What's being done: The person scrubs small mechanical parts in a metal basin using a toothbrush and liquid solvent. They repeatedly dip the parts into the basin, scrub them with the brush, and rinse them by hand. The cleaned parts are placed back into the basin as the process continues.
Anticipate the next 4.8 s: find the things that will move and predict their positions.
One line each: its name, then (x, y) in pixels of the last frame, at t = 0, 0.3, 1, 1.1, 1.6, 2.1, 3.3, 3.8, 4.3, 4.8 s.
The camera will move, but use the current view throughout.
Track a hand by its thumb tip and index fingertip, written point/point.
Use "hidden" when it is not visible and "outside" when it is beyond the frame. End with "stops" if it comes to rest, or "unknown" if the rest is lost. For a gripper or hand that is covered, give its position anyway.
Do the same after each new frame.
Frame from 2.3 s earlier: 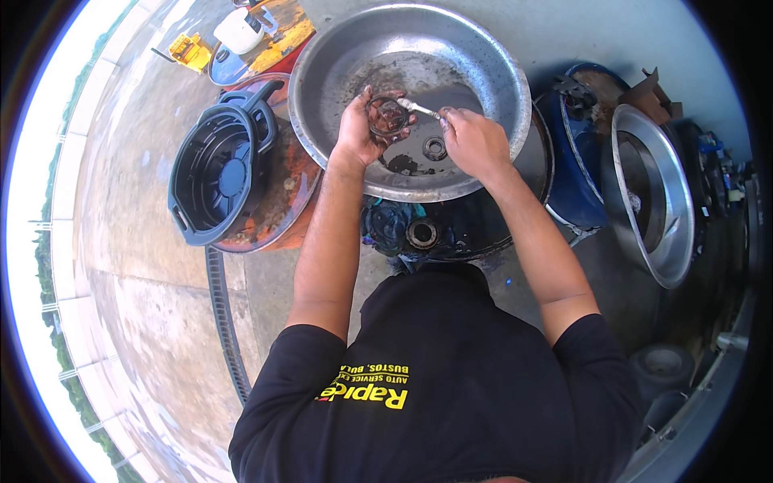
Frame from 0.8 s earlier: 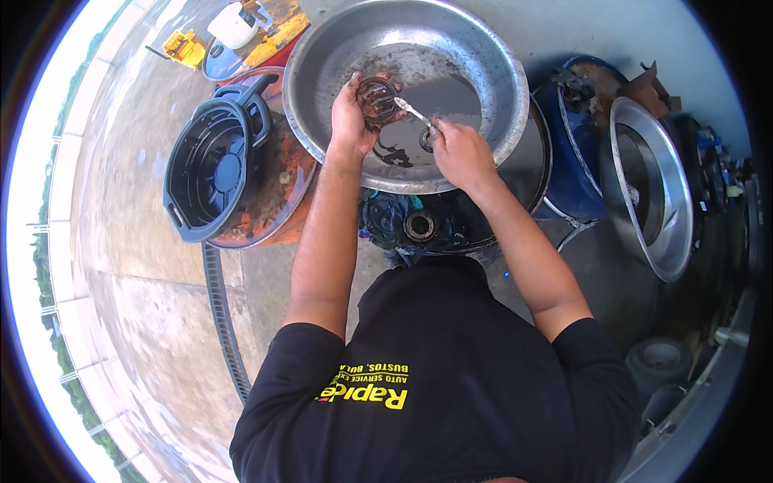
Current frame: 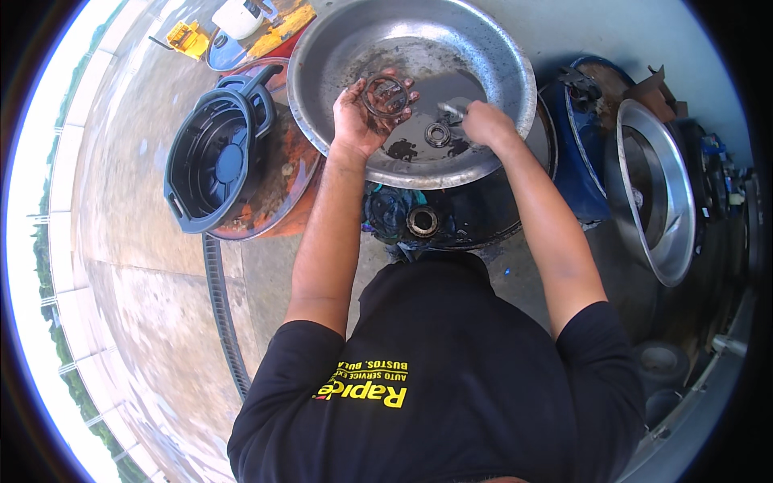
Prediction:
dark metal bearing cage ring: (385, 95) (387, 95) (385, 92) (382, 91) (382, 90) (379, 92) (374, 91) (374, 92) (380, 91) (360, 90)
white toothbrush: (457, 111) (419, 96) (420, 86) (418, 101) (398, 126) (416, 97) (400, 124) (414, 95) (379, 104) (405, 107)
left hand: (357, 79)/(394, 72) (364, 75)/(399, 72) (358, 74)/(394, 65) (357, 72)/(392, 65) (354, 74)/(389, 65) (352, 75)/(386, 65) (347, 77)/(379, 67) (343, 79)/(377, 65) (350, 72)/(391, 67) (326, 75)/(364, 65)
right hand: (470, 116)/(471, 117) (439, 112)/(438, 106) (436, 108)/(437, 104) (435, 118)/(437, 115) (421, 142)/(423, 137) (430, 117)/(432, 110) (416, 140)/(417, 134) (433, 115)/(432, 108) (402, 122)/(404, 117) (430, 121)/(432, 115)

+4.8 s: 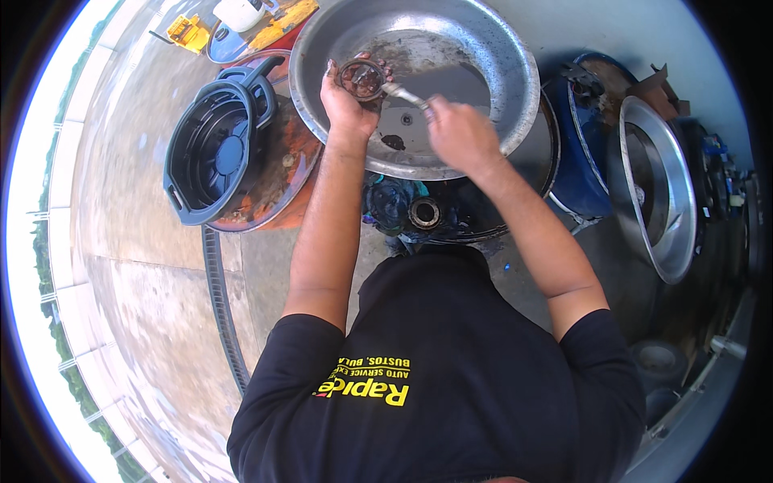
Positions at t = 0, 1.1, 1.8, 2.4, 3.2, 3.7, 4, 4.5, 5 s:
dark metal bearing cage ring: (364, 80) (382, 82) (383, 81) (383, 80) (380, 80) (379, 90) (388, 93) (381, 81) (383, 88)
white toothbrush: (409, 98) (393, 75) (400, 68) (415, 82) (412, 95) (422, 92) (411, 82) (401, 108) (407, 79)
left hand: (330, 65)/(368, 55) (354, 63)/(391, 56) (354, 55)/(385, 52) (366, 55)/(393, 57) (366, 58)/(387, 63) (364, 68)/(386, 69) (377, 67)/(394, 74) (369, 61)/(389, 64) (375, 62)/(390, 70)
right hand: (434, 112)/(436, 106) (406, 102)/(411, 96) (422, 90)/(426, 88) (436, 102)/(439, 98) (437, 102)/(437, 101) (448, 105)/(445, 103) (434, 96)/(431, 87) (411, 114)/(408, 128) (430, 91)/(429, 85)

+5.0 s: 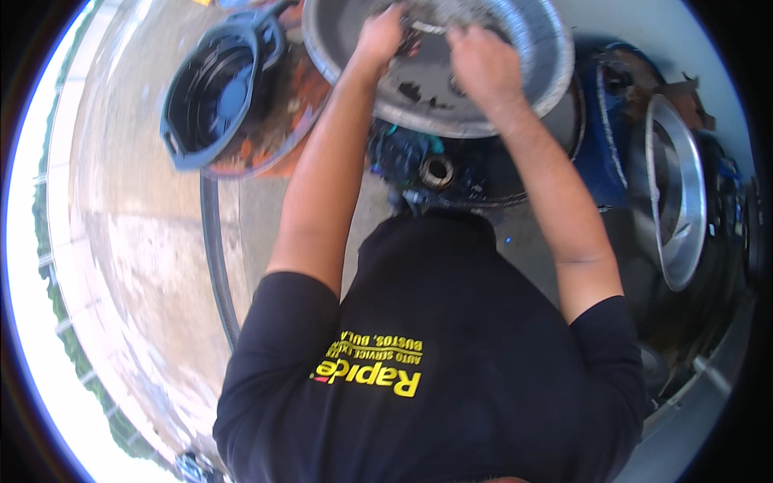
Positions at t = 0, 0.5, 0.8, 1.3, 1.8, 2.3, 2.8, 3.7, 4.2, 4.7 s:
dark metal bearing cage ring: (406, 36) (408, 35) (410, 35) (409, 42) (411, 35) (408, 50) (425, 42) (428, 38) (429, 33) (416, 23)
white toothbrush: (435, 29) (440, 56) (432, 30) (427, 34) (439, 54) (456, 54) (481, 39) (464, 43) (456, 31) (450, 52)
left hand: (400, 9)/(415, 19) outside/(416, 6) (386, 5)/(418, 17) (403, 8)/(425, 21) (405, 5)/(419, 16) (405, 21)/(426, 32) (419, 9)/(428, 26) outside/(435, 9) outside/(434, 9) outside/(420, 0)
right hand: (459, 43)/(458, 38) (442, 58)/(433, 73) (459, 52)/(459, 48) (452, 41)/(443, 32) (462, 64)/(456, 71) (479, 71)/(472, 67) (495, 54)/(493, 48) (482, 57)/(480, 57) (478, 53)/(479, 54) (463, 79)/(465, 82)

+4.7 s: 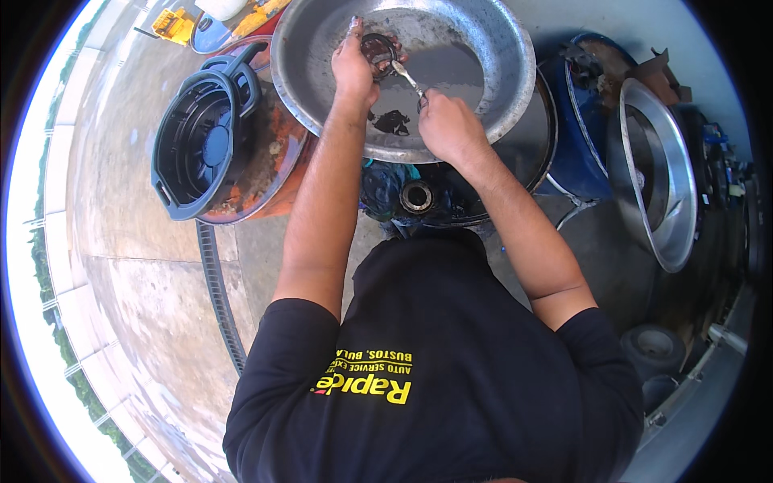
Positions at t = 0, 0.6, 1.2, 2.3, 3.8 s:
white toothbrush: (411, 80) (446, 79) (401, 73) (407, 76) (461, 91)
left hand: (356, 24)/(377, 31) (333, 42)/(364, 31) (337, 36)/(366, 28) (349, 29)/(384, 27) (340, 43)/(385, 42)
right hand: (426, 105)/(429, 107) (463, 88)/(460, 83) (429, 95)/(419, 77) (439, 80)/(423, 70) (475, 88)/(477, 83)

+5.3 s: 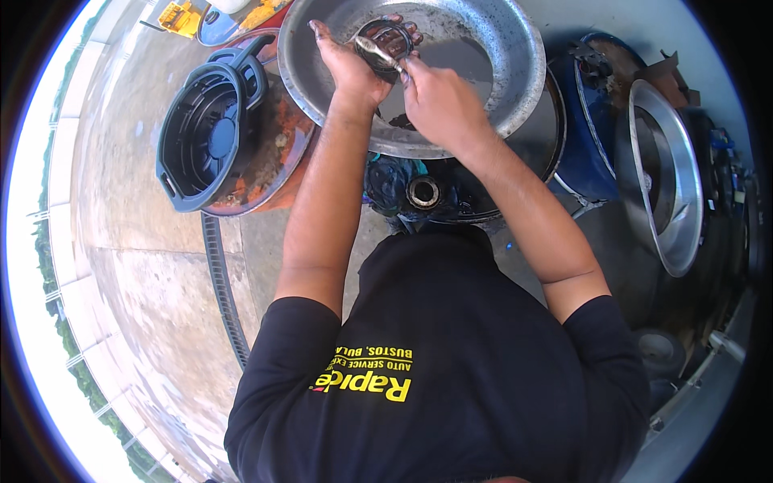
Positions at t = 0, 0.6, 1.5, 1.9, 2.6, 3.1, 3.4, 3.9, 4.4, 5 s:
dark metal bearing cage ring: (384, 46) (382, 38) (375, 49) (382, 47) (382, 52) (374, 46) (365, 48) (372, 42) (377, 45) (358, 49)
white toothbrush: (383, 56) (382, 43) (441, 40) (403, 38) (403, 41) (371, 62) (396, 77) (405, 42) (413, 38) (463, 60)
left hand: (311, 27)/(384, 12) (325, 21)/(384, 11) (349, 31)/(385, 21) (338, 23)/(392, 21) (331, 27)/(383, 28) (318, 22)/(386, 16) (323, 23)/(375, 16) (342, 20)/(382, 15) (343, 23)/(385, 17) (331, 27)/(362, 24)
right hand: (409, 87)/(406, 76) (406, 67)/(411, 62) (459, 55)/(459, 55) (414, 59)/(418, 53) (419, 68)/(426, 63) (399, 87)/(404, 84) (423, 96)/(428, 93) (426, 66)/(435, 65) (431, 62)/(438, 59) (485, 74)/(487, 74)

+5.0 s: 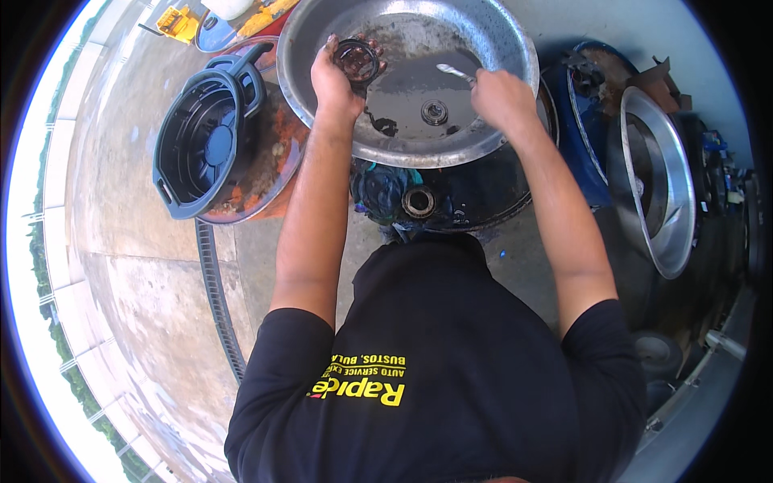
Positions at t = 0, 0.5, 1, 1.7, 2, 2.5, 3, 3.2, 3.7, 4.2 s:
dark metal bearing cage ring: (356, 62) (380, 72) (387, 64) (376, 59) (373, 55) (370, 54) (363, 53) (361, 55) (370, 66) (365, 83)
white toothbrush: (459, 74) (418, 66) (388, 63) (385, 85) (387, 83) (399, 81) (401, 78) (405, 75) (407, 59) (466, 15)
left hand: (330, 40)/(360, 37) (356, 50)/(384, 46) (345, 40)/(394, 40) (309, 44)/(381, 30) (339, 35)/(378, 26) (339, 35)/(374, 23) (334, 33)/(370, 20) (331, 38)/(366, 22) (344, 46)/(379, 33) (352, 59)/(374, 59)
right hand: (480, 87)/(482, 87) (438, 84)/(435, 73) (409, 89)/(410, 75) (416, 109)/(407, 93) (415, 101)/(409, 84) (432, 84)/(430, 77) (430, 85)/(429, 77) (436, 82)/(432, 71) (434, 73)/(431, 57) (475, 40)/(475, 32)

